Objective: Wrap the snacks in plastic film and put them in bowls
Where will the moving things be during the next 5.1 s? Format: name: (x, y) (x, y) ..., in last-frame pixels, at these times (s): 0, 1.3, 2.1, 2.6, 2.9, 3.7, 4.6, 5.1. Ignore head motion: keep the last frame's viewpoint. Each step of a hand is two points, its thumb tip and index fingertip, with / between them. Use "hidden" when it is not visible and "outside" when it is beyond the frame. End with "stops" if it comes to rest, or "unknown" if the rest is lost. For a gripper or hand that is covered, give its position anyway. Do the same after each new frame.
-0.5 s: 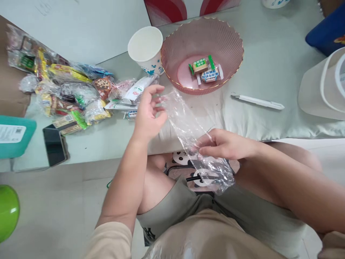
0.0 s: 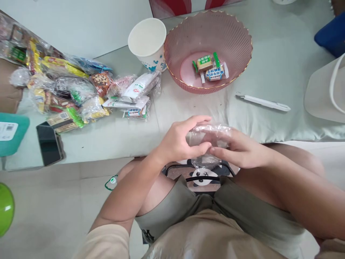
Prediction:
clear plastic film: (209, 140) (187, 113) hidden hidden hidden hidden hidden hidden
white snack packet in plastic film: (140, 86) (140, 86) (140, 86) (140, 86) (140, 86) (177, 109) (199, 124) (204, 121)
white utility knife: (264, 103) (264, 103) (264, 103) (264, 103) (264, 103) (264, 103) (257, 107) (232, 128)
left hand: (209, 143)/(213, 122) (157, 115)/(150, 102) (149, 93)/(149, 108) (160, 99)/(155, 114) (117, 97)/(121, 119) (118, 112)/(167, 107) (198, 140)/(201, 116) (205, 134)/(201, 134)
right hand: (206, 149)/(199, 149) (185, 116)/(189, 107) (139, 43)/(142, 42) (119, 37)/(121, 39) (140, 77)/(124, 77) (159, 121)/(169, 121) (252, 107)/(251, 109) (230, 128)/(230, 127)

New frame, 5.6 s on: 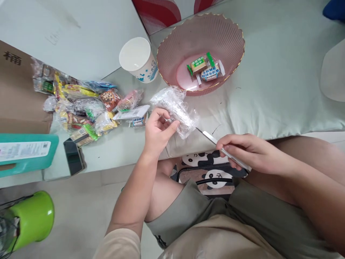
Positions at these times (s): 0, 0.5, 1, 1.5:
white snack packet in plastic film: (175, 110) (192, 122) (205, 116) (189, 118)
white utility knife: (224, 150) (274, 89) (279, 91) (279, 91)
left hand: (180, 121)/(167, 121) (184, 128)/(172, 114) (159, 119)/(154, 114) (153, 118)/(153, 122)
right hand: (221, 150)/(219, 153) (271, 95)/(274, 85) (225, 121)/(221, 118) (267, 99)/(260, 90)

